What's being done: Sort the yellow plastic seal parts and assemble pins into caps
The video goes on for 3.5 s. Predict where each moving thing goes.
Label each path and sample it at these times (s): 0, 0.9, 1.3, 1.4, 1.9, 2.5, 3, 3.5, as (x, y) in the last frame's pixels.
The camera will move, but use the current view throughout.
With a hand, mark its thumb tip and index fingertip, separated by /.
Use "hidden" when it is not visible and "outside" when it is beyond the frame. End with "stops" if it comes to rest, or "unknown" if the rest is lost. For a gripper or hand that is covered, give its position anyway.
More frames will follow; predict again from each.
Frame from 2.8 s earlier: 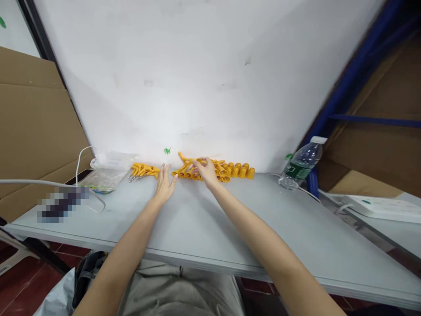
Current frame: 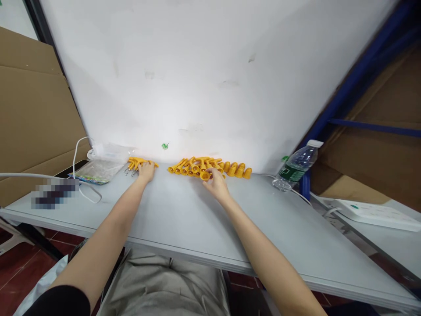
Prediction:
yellow plastic cap: (205, 175) (185, 187) (187, 178) (188, 178) (187, 177) (188, 176) stops
yellow-handled metal pin: hidden (159, 165) (157, 162) (160, 166) (161, 169) (170, 174) stops
left hand: (154, 169)/(154, 166) (158, 169)/(163, 163) (165, 158)/(161, 157) (165, 161)/(163, 162) (159, 163)/(158, 163) (172, 178)/(171, 167) (174, 177)/(174, 170) (174, 176)/(174, 170)
right hand: (204, 181)/(203, 171) (187, 193)/(188, 186) (186, 183)/(188, 176) (187, 183)/(189, 175) (187, 183)/(189, 175) (190, 176)/(193, 175) (196, 173)/(196, 181) (192, 174)/(193, 177)

